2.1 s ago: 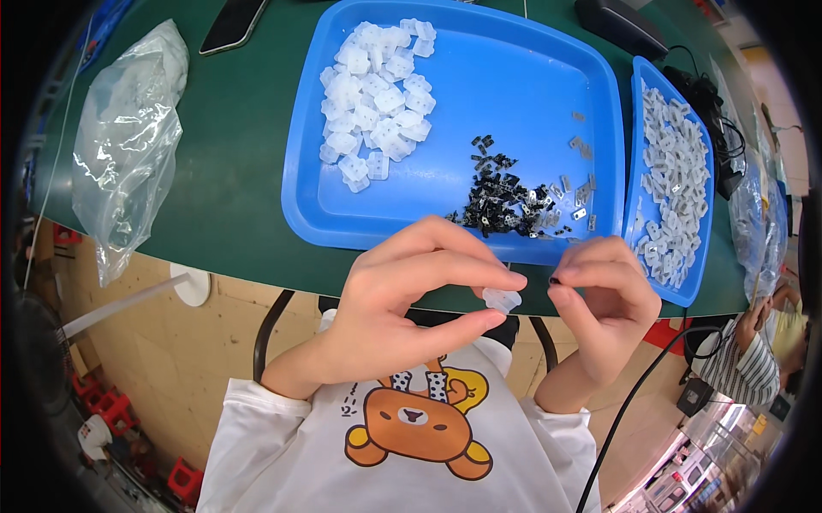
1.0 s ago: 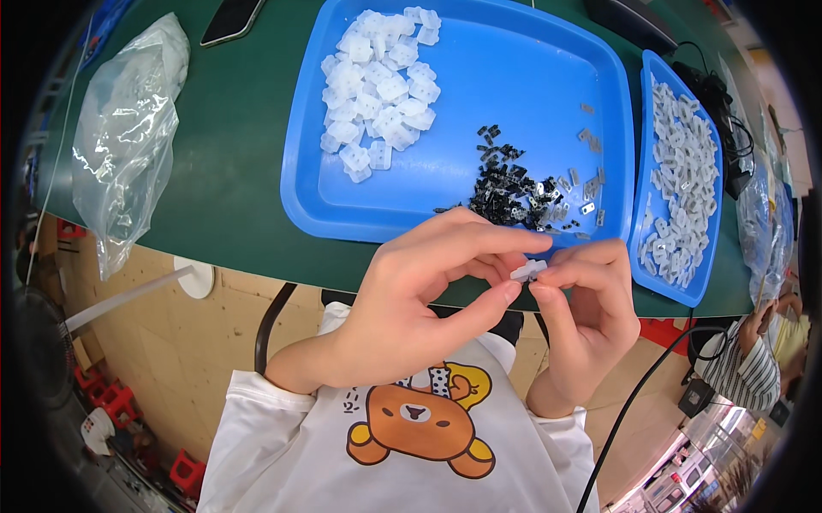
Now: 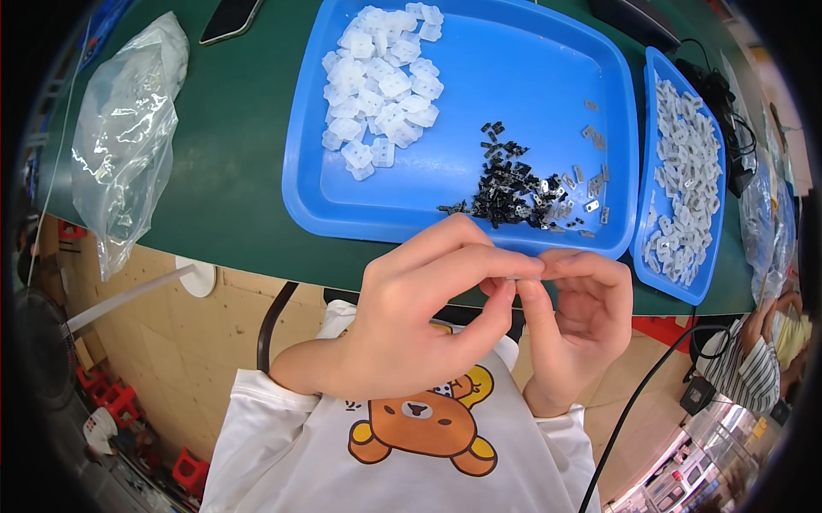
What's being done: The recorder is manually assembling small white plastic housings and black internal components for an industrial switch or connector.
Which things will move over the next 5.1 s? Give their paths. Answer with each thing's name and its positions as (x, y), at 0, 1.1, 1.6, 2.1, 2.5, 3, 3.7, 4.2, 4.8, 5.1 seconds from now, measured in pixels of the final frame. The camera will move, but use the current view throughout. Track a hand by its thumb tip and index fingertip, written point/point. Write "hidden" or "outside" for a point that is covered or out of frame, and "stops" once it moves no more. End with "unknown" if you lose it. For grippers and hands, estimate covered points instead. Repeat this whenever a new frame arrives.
white plastic housing: (525, 278) hidden (484, 307) (493, 297) (491, 296) (494, 296) (492, 299) (490, 301) (486, 308) (485, 309)
small black plastic insert: hidden hidden (479, 306) (496, 299) (493, 295) (494, 295) (494, 296) (493, 299) (488, 307) (488, 308)
left hand: (495, 289)/(532, 267) (493, 305)/(521, 287) (461, 311)/(491, 297) (487, 324)/(499, 283) (485, 315)/(496, 278) (483, 311)/(493, 280) (485, 311)/(492, 281) (481, 313)/(490, 281) (484, 318)/(489, 291) (486, 318)/(490, 293)
right hand: (516, 284)/(556, 251) (505, 311)/(559, 298) (596, 185)/(598, 166) (586, 230)/(597, 229) (512, 312)/(526, 302) (514, 309)/(527, 293) (512, 308)/(521, 294) (510, 315)/(528, 288) (518, 323)/(524, 301) (514, 323)/(521, 303)

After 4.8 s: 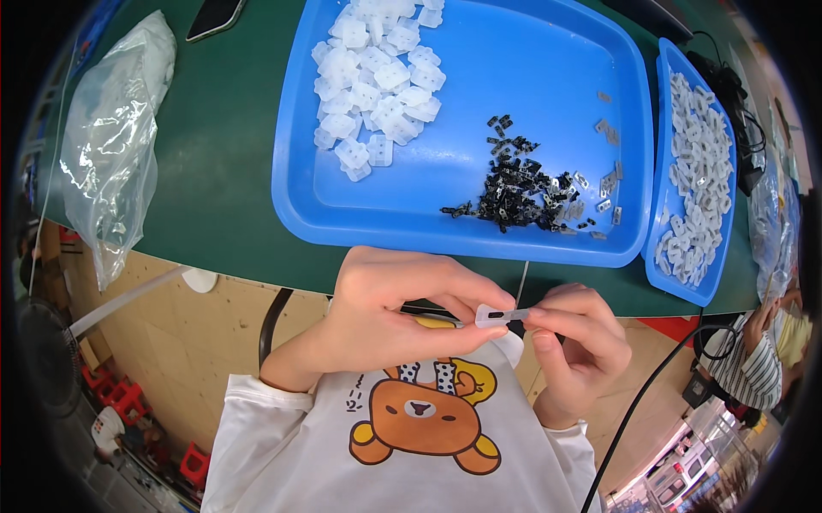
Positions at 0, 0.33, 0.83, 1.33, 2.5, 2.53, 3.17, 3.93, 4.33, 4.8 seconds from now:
small metal plate: (516, 314) (516, 314) (513, 315) (508, 317) (497, 313) (497, 313) (502, 317) (502, 324) hidden hidden
left hand: (489, 325)/(496, 298) (492, 326)/(496, 301) (492, 327)/(495, 301) (491, 331)/(495, 302) (486, 319)/(494, 296) (486, 320)/(494, 296) (490, 331)/(501, 301) (491, 338)/(503, 309) (483, 330)/(499, 313) (390, 148)/(385, 118)
right hand: (525, 330)/(532, 308) (521, 329)/(529, 310) (518, 330)/(525, 312) (514, 331)/(523, 312) (505, 326)/(512, 306) (505, 326)/(512, 305) (514, 329)/(522, 309) (509, 337)/(520, 310) (660, 274)/(677, 267) (640, 250)/(654, 239)

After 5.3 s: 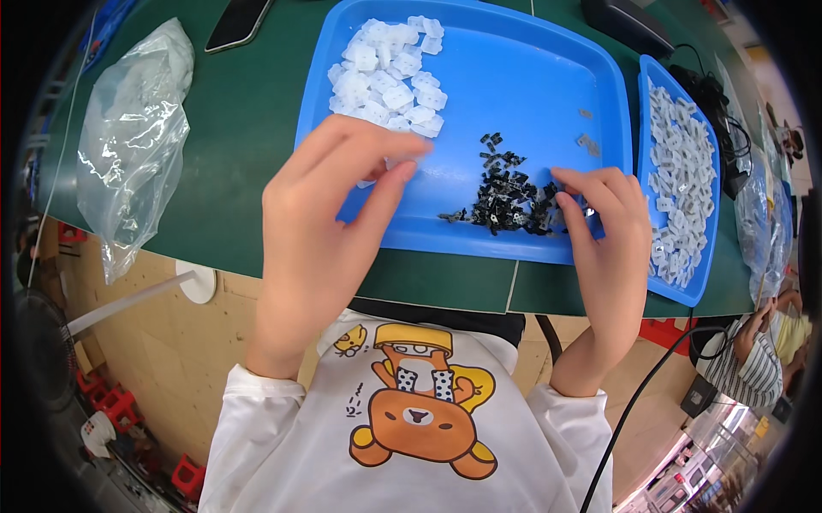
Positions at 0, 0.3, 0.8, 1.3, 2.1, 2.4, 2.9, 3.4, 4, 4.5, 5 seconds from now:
white plastic housing: hidden hidden (489, 283) (497, 313) (487, 315) (485, 288) (490, 274) (457, 278) (459, 284) (458, 287) (471, 296)
left hand: (400, 173)/(408, 153) (431, 211)/(456, 192) (473, 304)/(499, 266) (473, 324)/(486, 306) (474, 319)/(484, 299) (471, 293)/(487, 260) (468, 269)/(476, 250) (437, 274)/(457, 251) (439, 281)/(459, 262) (441, 283)/(462, 265) (453, 288)/(465, 275)
right hand: (569, 201)/(568, 180) (568, 197)/(570, 188) (570, 197)/(576, 188) (580, 191)/(588, 184) (540, 288)/(554, 265) (536, 288)/(544, 270) (533, 265)/(548, 250) (539, 287)/(551, 276) (431, 273)/(428, 273) (429, 275)/(431, 272) (447, 354)/(437, 338)

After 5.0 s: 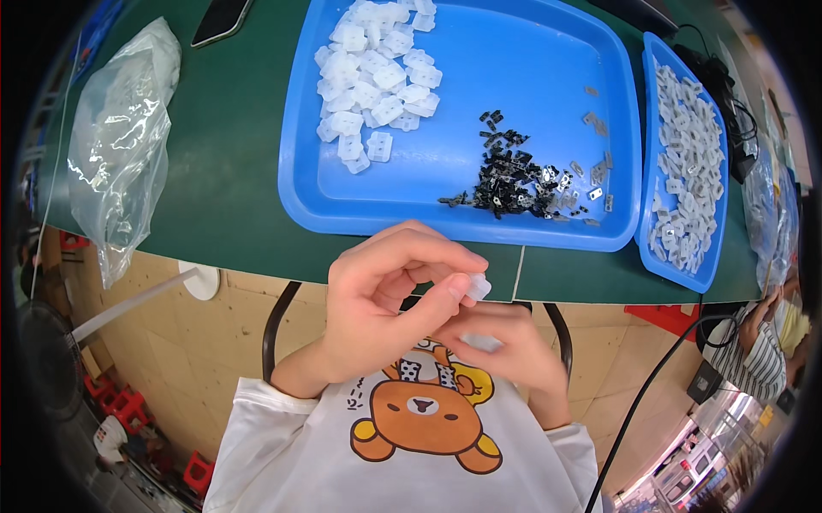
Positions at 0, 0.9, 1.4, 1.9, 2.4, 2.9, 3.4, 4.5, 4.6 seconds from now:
white plastic housing: (477, 286) (512, 299) (507, 293) (504, 275) (520, 273) (526, 274) (527, 291) (499, 300) (498, 303)
small black plastic insert: hidden (521, 307) (519, 297) (520, 291) (522, 285) (528, 278) hidden hidden hidden
left hand: (458, 277)/(471, 263) (500, 316)/(517, 278) (495, 305)/(509, 275) (474, 281)/(497, 257) (492, 287)/(513, 257) (497, 288)/(517, 258) (502, 301)/(501, 229) (477, 298)/(489, 290) (478, 298)/(490, 290)
right hand: (453, 346)/(442, 329) (514, 317)/(536, 313) (510, 304)/(537, 287) (529, 291)/(544, 276) (504, 297)/(530, 283) (515, 285)/(542, 261) (513, 292)/(526, 272) (606, 224)/(616, 203) (609, 214)/(618, 193)

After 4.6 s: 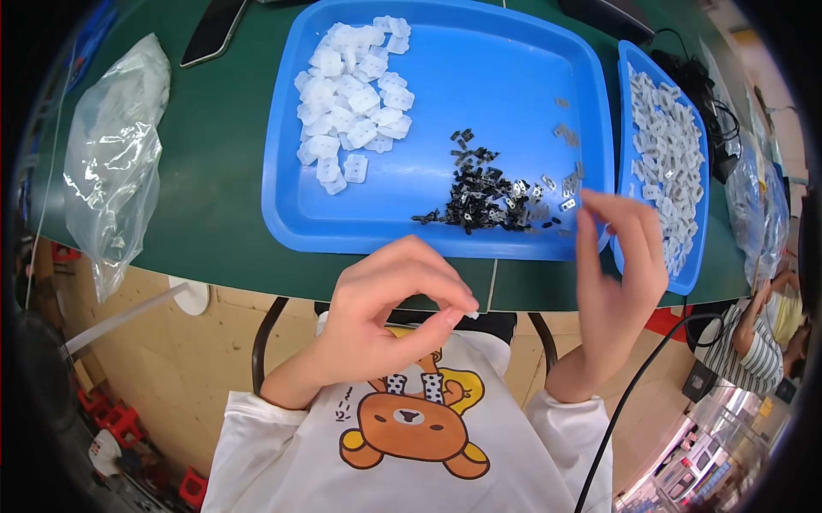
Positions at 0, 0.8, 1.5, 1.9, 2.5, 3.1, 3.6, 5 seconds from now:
left hand: (451, 309)/(461, 301) (453, 317)/(467, 304) (462, 336)/(467, 298) (464, 336)/(466, 304) (465, 336)/(469, 309) (473, 333)/(481, 302) (471, 329)/(478, 305) (473, 325)/(484, 293)
right hand: (578, 222)/(584, 202) (568, 185)/(574, 176) (498, 324)/(507, 308) (490, 321)/(500, 303) (497, 327)/(514, 313) (505, 313)/(515, 298) (488, 333)/(505, 309) (508, 334)/(505, 309)

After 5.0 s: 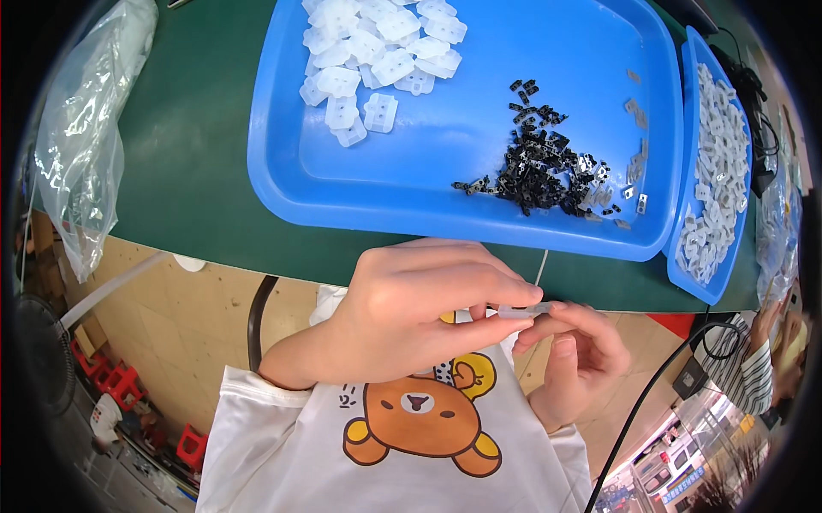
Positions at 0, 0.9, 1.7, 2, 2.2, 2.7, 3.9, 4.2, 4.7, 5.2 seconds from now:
white plastic housing: hidden hidden hidden hidden hidden hidden (512, 114) (526, 183) (535, 226) (566, 150)
small black plastic insert: hidden hidden hidden hidden hidden hidden hidden hidden (565, 131) (587, 143)
left hand: (513, 323)/(534, 289) (507, 328)/(528, 299) (509, 324)/(532, 295) (513, 330)/(538, 304) (518, 335)/(545, 309) (395, 130)/(405, 83) (520, 147)/(546, 95) (521, 200)/(552, 155) (527, 249)/(555, 200) (542, 138)/(554, 139)
right hand: (547, 334)/(548, 304) (540, 337)/(534, 315) (526, 328)/(531, 308) (525, 315)/(552, 299) (534, 317)/(568, 308) (674, 249)/(689, 238) (588, 133)/(593, 114) (579, 129)/(587, 121) (579, 145)/(583, 133) (585, 160)/(600, 124)

